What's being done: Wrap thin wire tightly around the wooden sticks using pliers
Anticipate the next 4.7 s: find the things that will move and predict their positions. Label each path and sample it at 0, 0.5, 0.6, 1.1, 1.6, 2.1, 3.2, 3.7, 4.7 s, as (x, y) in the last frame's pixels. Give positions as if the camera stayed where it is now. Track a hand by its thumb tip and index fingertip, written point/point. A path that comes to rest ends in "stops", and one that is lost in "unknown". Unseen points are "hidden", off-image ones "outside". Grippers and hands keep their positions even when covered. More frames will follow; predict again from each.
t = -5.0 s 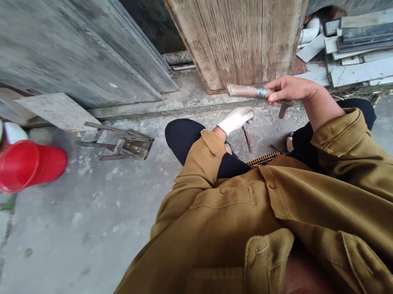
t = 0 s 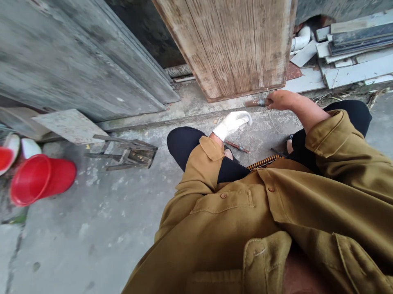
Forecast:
bent wooden stick with wire binding: (265, 102) (269, 77) (268, 84) (263, 126) (266, 126) (267, 78) (263, 132) (267, 97) (261, 130)
left hand: (252, 119)/(250, 124) (252, 118)/(251, 123) (254, 121)/(252, 126) (248, 117)/(247, 120) (250, 121)/(250, 125) (253, 121)/(253, 126) (245, 113)/(245, 117) (253, 117)/(251, 121) (245, 114)/(244, 118)
right hand: (269, 108)/(270, 106) (266, 90)/(273, 90) (265, 93)/(270, 93) (270, 130)/(269, 126) (272, 127)/(272, 126) (263, 92)/(263, 93) (271, 131)/(273, 131) (272, 105)/(274, 103) (270, 134)/(270, 131)

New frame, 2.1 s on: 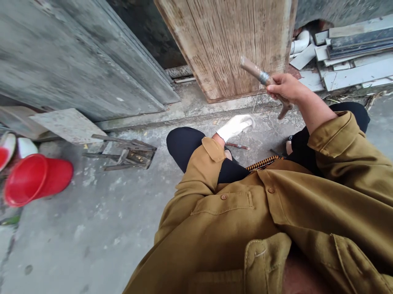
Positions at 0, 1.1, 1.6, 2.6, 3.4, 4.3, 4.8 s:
bent wooden stick with wire binding: (267, 80) (263, 133) (267, 99) (261, 131) hidden (263, 99) (263, 88)
thin reddish stick spool of wire: (238, 146) (238, 146) (243, 144) (243, 147) (247, 152) (249, 140) (247, 150)
left hand: (253, 122)/(253, 127) (246, 114)/(245, 119) (253, 118)/(251, 122) (245, 115)/(244, 119) (248, 117)/(245, 121) (252, 118)/(252, 124) (249, 117)/(248, 122)
right hand: (263, 93)/(263, 94) (270, 132)/(273, 132) (272, 106)/(274, 105) (269, 135)/(269, 132) unknown

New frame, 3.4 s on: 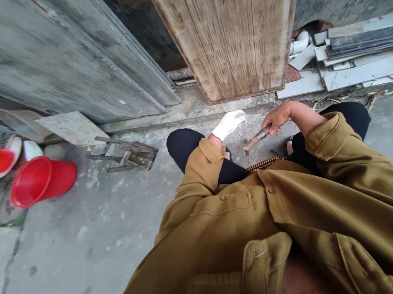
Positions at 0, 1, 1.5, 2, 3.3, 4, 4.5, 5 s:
bent wooden stick with wire binding: hidden (262, 99) (262, 88) (268, 130) (264, 133) (264, 124) (267, 92) (256, 109)
thin reddish stick spool of wire: (247, 153) (249, 140) (247, 151) (242, 165) (251, 159) (254, 162) (254, 157) hidden
left hand: (247, 117)/(245, 121) (252, 118)/(252, 124) (249, 117)/(248, 122) (248, 118)/(248, 122) (248, 117)/(247, 121) (251, 121)/(250, 125) (258, 127)/(257, 131) unknown

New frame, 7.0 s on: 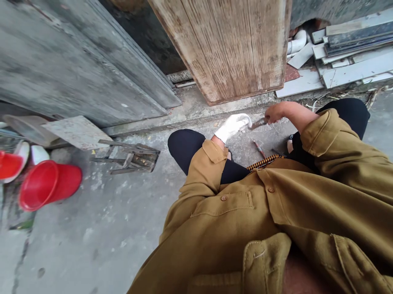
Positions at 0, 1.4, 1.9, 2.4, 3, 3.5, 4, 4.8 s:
bent wooden stick with wire binding: hidden (263, 95) (256, 97) (261, 135) (258, 88) (268, 79) (258, 109) (268, 124)
left hand: (252, 121)/(250, 126) (257, 124)/(254, 129) (249, 115)/(248, 122) (250, 119)/(247, 123) (250, 113)/(250, 120) (256, 118)/(256, 124) (245, 114)/(245, 118) (249, 121)/(249, 124)

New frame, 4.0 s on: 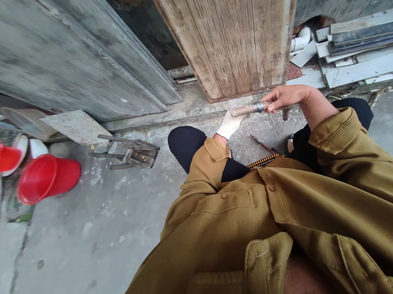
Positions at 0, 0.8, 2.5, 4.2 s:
bent wooden stick with wire binding: (260, 107) (269, 123) (263, 133) (260, 99)
left hand: (246, 112)/(246, 116) (250, 119)/(251, 122) (243, 110)/(243, 115) (252, 113)/(250, 120)
right hand: (264, 118)/(265, 115) (273, 124)/(274, 121) (268, 134)/(269, 129) (262, 110)/(268, 108)

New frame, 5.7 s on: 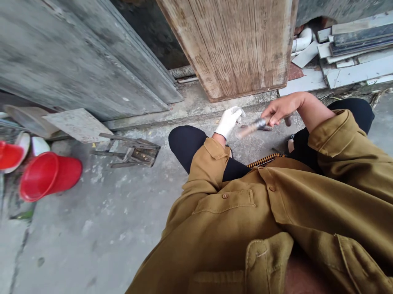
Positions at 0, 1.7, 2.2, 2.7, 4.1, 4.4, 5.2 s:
bent wooden stick with wire binding: (263, 123) (265, 97) (268, 128) (270, 80) (263, 93) (273, 115) (259, 89)
thin reddish stick spool of wire: hidden (252, 129) (256, 141) hidden (248, 130) (252, 135) (259, 126)
left hand: (244, 111)/(244, 117) (252, 118)/(252, 123) (259, 123)/(255, 127) unknown
right hand: (269, 129)/(272, 124) (271, 107)/(272, 107) (274, 129)/(275, 127) (267, 91)/(272, 94) (264, 102)/(269, 102) (276, 121)/(277, 118) (259, 102)/(265, 98)

